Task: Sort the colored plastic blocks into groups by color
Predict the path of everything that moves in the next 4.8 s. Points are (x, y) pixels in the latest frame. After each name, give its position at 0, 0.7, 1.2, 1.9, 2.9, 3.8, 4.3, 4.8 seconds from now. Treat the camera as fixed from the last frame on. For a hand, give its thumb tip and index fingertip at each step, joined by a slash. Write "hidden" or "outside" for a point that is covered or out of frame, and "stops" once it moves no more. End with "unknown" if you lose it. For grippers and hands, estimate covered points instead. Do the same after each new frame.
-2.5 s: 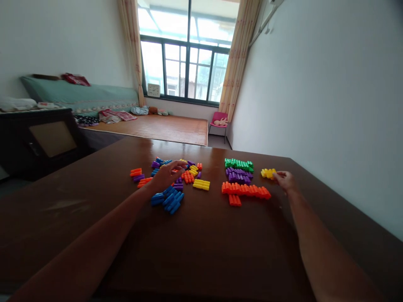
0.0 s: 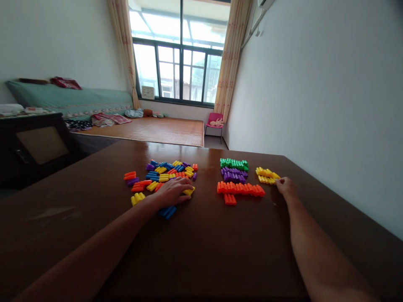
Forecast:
yellow plastic block: (188, 192) (200, 186) (262, 165) (268, 174) hidden hidden hidden hidden
yellow plastic block: hidden hidden hidden (160, 174) (200, 187) (275, 182) stops
left hand: (190, 197)/(195, 190) (200, 194)/(205, 181) (183, 176)/(187, 168) (163, 174)/(167, 172) (200, 191)/(195, 186) (168, 165)/(169, 163) (163, 175)/(164, 172) (161, 176)/(162, 170)
right hand: (275, 179)/(278, 183) (213, 185)/(212, 181) (263, 165)/(266, 165) (271, 171)/(271, 174) (205, 192)/(203, 185) (277, 177)/(280, 181) (279, 177)/(278, 174) (279, 172)/(277, 169)

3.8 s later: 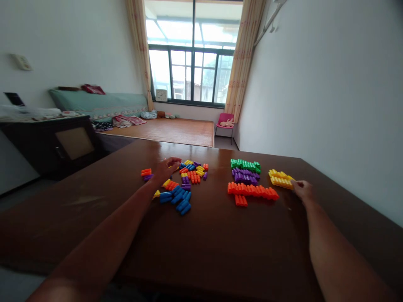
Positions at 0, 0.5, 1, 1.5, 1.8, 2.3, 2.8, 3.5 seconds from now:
yellow plastic block: hidden hidden (173, 171) (185, 163) (214, 186) (308, 176) (302, 181) (294, 186)
left hand: (181, 163)/(181, 161) (176, 172)/(177, 169) (174, 173)/(175, 168) (186, 163)/(184, 162) (213, 188)/(209, 185) (200, 177)/(202, 175) (182, 165)/(183, 164) (190, 166)/(190, 161)
right hand: (293, 180)/(295, 184) (295, 180)/(294, 177) (294, 175)/(293, 171) (274, 164)/(271, 161) (216, 191)/(214, 182) (304, 169)/(308, 173) unknown

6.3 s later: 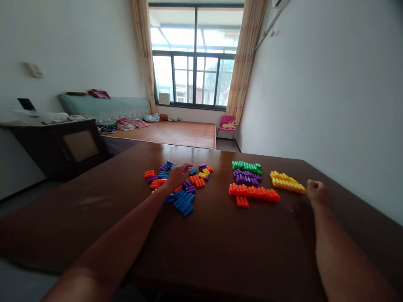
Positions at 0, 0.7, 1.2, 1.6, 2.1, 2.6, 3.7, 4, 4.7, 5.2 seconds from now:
small yellow plastic block: hidden hidden (199, 179) (218, 182) (275, 166) (284, 178) hidden hidden hidden hidden
small yellow plastic block: (206, 171) (206, 171) (206, 171) (206, 171) (206, 171) (206, 171) (217, 174) (221, 175) (295, 179) (291, 181)
right hand: (309, 182)/(309, 184) (297, 177)/(294, 173) (289, 173)/(284, 169) (232, 181)/(230, 175) (276, 167)/(278, 168) (283, 178)/(286, 180) (279, 170)/(278, 170) (247, 172)/(243, 170) (292, 175)/(298, 179) (296, 177)/(296, 179)

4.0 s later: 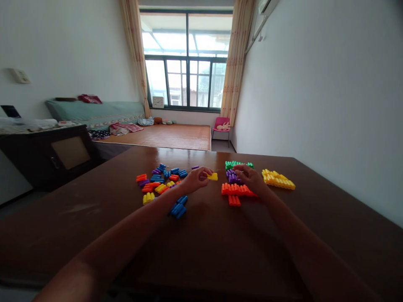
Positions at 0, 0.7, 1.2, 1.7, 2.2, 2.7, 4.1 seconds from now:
small yellow plastic block: (213, 176) (285, 176) (282, 179) hidden hidden hidden hidden
yellow plastic block: (161, 189) (161, 189) (161, 189) (158, 189) (154, 189) (201, 183) hidden
yellow plastic block: hidden hidden (167, 193) hidden hidden hidden (171, 185)
left hand: (209, 181)/(210, 176) (189, 168)/(192, 166) (163, 175)/(166, 173) (157, 191)/(167, 185) (157, 188)/(160, 185) (202, 186)/(199, 182) (171, 181)/(177, 181)
right hand: (237, 172)/(235, 170) (282, 173)/(288, 177) (286, 175)/(286, 176) (280, 172)/(279, 172) (271, 169)/(271, 168) (212, 190)/(211, 183) (287, 171)/(288, 171)

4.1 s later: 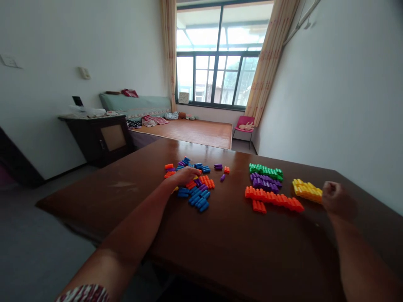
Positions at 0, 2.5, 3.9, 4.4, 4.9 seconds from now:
small yellow plastic block: hidden (195, 166) (334, 200) (337, 203) (337, 203)
left hand: (196, 174)/(200, 175) (201, 167)/(201, 167) (188, 156)/(188, 153) (176, 169)/(172, 169) (174, 194)/(176, 186)
right hand: (328, 184)/(329, 185) (296, 176)/(295, 173) (337, 197)/(339, 201) (347, 194)/(339, 197) unknown

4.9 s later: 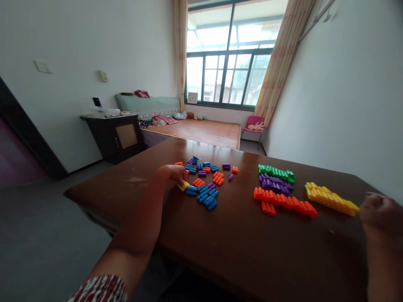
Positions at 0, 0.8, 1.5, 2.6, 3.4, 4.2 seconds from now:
yellow plastic block: (183, 185) (252, 181) (340, 200) hidden hidden hidden
blue plastic block: (210, 203) (210, 203) (210, 203) (210, 203) (217, 193) (246, 179)
left hand: (183, 190)/(185, 183) (241, 190)/(243, 177) (228, 175)/(230, 173) (192, 157)/(192, 157) (195, 165)/(195, 164) (189, 161)/(192, 163)

